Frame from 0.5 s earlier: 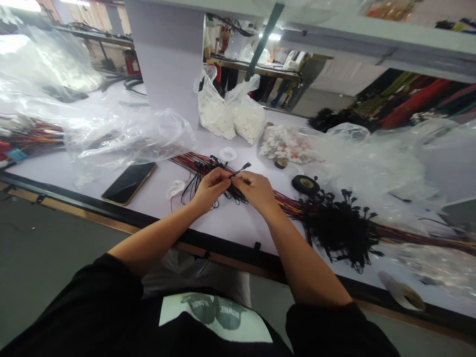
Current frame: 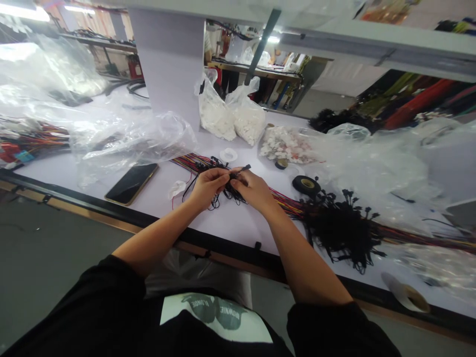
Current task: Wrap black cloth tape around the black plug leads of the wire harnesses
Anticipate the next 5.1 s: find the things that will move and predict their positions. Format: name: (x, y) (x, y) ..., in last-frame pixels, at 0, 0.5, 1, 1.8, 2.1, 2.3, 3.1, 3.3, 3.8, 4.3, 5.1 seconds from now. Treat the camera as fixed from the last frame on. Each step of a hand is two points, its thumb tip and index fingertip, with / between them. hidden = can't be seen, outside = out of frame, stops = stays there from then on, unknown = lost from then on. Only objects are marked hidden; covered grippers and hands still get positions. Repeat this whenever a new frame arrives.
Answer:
black cloth tape roll: (236, 185) (239, 190) (236, 190) (216, 169) (239, 191) (230, 178) (224, 175) (234, 195) (220, 169) stops
wire harness lead with black plug: (237, 172) (236, 171) (235, 172) (239, 175) (240, 173) (239, 174) (250, 172) (249, 176) stops
left hand: (231, 176)/(229, 177) (225, 179)/(229, 174) (231, 175)/(228, 179) (237, 180)/(225, 182) (235, 183)/(229, 182) (233, 185)/(230, 184) (234, 196)/(233, 179) (238, 192)/(229, 184) (226, 182)/(223, 184) unknown
right hand: (232, 180)/(228, 170) (234, 178)/(233, 180) (232, 178)/(230, 182) (234, 175)/(230, 172) (238, 168)/(242, 177) (236, 167)/(247, 181) (240, 166)/(244, 175) (238, 173)/(244, 177) (230, 171)/(235, 176) (233, 174)/(236, 178) (229, 174)/(232, 178)

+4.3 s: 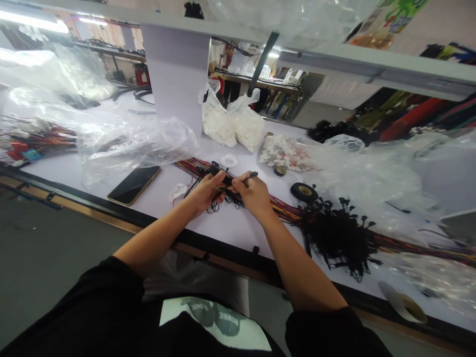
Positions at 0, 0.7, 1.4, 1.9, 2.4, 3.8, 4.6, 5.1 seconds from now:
black cloth tape roll: (222, 174) (223, 175) (225, 185) (224, 178) (218, 177) (218, 176) (227, 180) (226, 172)
wire harness lead with black plug: (243, 179) (246, 179) (255, 178) (249, 179) (254, 181) (257, 174) (256, 171) (266, 170)
right hand: (233, 178)/(235, 182) (229, 178)/(232, 182) (237, 174)/(244, 177) (227, 181)/(230, 182) (231, 177)/(238, 184) (234, 178)/(240, 183) (228, 179)/(233, 183) (234, 175)/(239, 180)

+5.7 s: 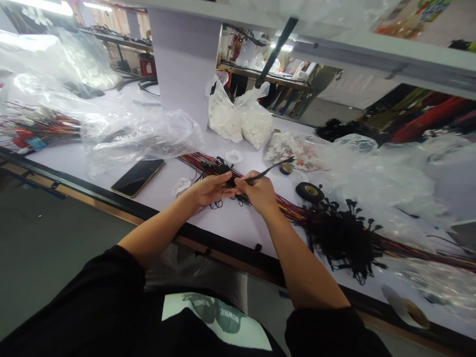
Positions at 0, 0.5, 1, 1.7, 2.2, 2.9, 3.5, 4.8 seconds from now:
black cloth tape roll: (227, 178) (242, 194) (229, 175) (228, 174) (227, 170) (233, 177) (244, 201) (234, 190)
wire harness lead with black plug: (266, 171) (277, 168) (270, 171) (266, 173) (274, 170) (277, 166) (270, 170) (229, 165)
left hand: (235, 174)/(234, 180) (244, 208)/(242, 191) (230, 187)/(230, 184) (231, 184)/(229, 186) (236, 183)/(231, 181) (245, 197)/(236, 168) (238, 187)/(231, 193) (223, 190)/(223, 195)
right hand: (235, 177)/(240, 182) (245, 172)/(253, 180) (235, 174)/(242, 183) (230, 178)/(235, 181) (237, 174)/(242, 181) (242, 172)/(249, 181) (233, 177)/(240, 183) (229, 189)/(226, 187)

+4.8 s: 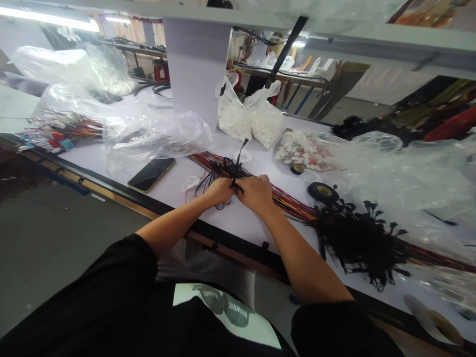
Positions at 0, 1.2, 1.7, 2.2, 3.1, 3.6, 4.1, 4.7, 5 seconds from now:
black cloth tape roll: (242, 188) (278, 176) (278, 176) (278, 176) (264, 167) (247, 172) (242, 175) (245, 181) (246, 182)
wire harness lead with black plug: (238, 164) (257, 160) hidden hidden hidden hidden hidden hidden hidden
wire harness lead with black plug: hidden hidden hidden (209, 162) (229, 156) (234, 161) (230, 162) (237, 173) (238, 175)
left hand: (231, 188)/(232, 193) (244, 191)/(242, 193) (227, 169)/(223, 171) (208, 168)/(209, 170) (232, 161)/(231, 164) (237, 169)/(233, 174) (237, 171)/(239, 166) (240, 180)/(245, 175) (240, 182)/(244, 181)
right hand: (237, 188)/(235, 185) (245, 177)/(248, 181) unknown

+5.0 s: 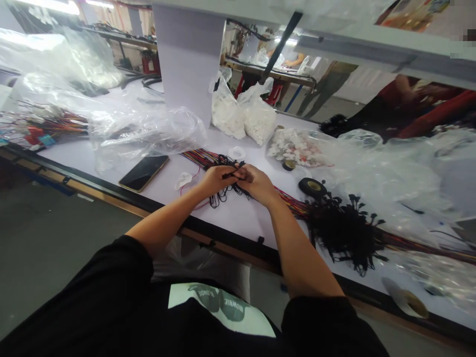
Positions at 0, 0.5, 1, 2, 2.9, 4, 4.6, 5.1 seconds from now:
black cloth tape roll: (241, 178) (237, 181) (251, 171) (242, 176) (242, 185) (239, 182) (225, 158) (241, 183)
wire harness lead with black plug: (234, 172) (228, 164) (235, 167) (237, 165) (243, 170) (241, 168) (236, 174) (244, 171)
left hand: (236, 179)/(239, 178) (232, 171)/(230, 174) (238, 171)/(238, 170) (232, 170)/(232, 173) (233, 178)/(234, 176) (235, 171)/(233, 175) (238, 172)/(226, 179) (236, 180)/(233, 174)
right hand: (237, 182)/(232, 168) (234, 177)/(226, 166) (251, 162)/(249, 160) (244, 166)/(244, 162) (237, 175)/(236, 182) (237, 176)/(233, 174) (235, 176)/(228, 163) (241, 166)/(243, 172)

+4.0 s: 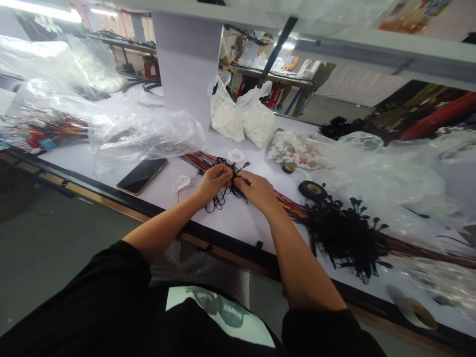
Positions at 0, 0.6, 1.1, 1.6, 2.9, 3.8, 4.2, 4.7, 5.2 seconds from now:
black cloth tape roll: (237, 185) (223, 161) (239, 186) (226, 166) (226, 170) (223, 168) (235, 173) (265, 181) (236, 191)
wire harness lead with black plug: (239, 171) (234, 177) (242, 174) (243, 176) (254, 172) (257, 173) (259, 172) (290, 165) (267, 173)
left hand: (233, 173)/(231, 178) (236, 175)/(224, 182) (234, 183)/(230, 177) (234, 165)/(232, 172) (236, 183)/(231, 174) (235, 172)/(231, 177) (234, 181)/(232, 175) (220, 181)/(223, 178) (236, 169)/(238, 188)
right hand: (236, 179)/(232, 177) (233, 179)/(226, 166) (238, 169)/(241, 175) (237, 172)/(239, 175) (240, 168)/(245, 174) (237, 170)/(243, 174) (241, 173)/(246, 176) (267, 166)/(275, 168) (243, 180)/(248, 181)

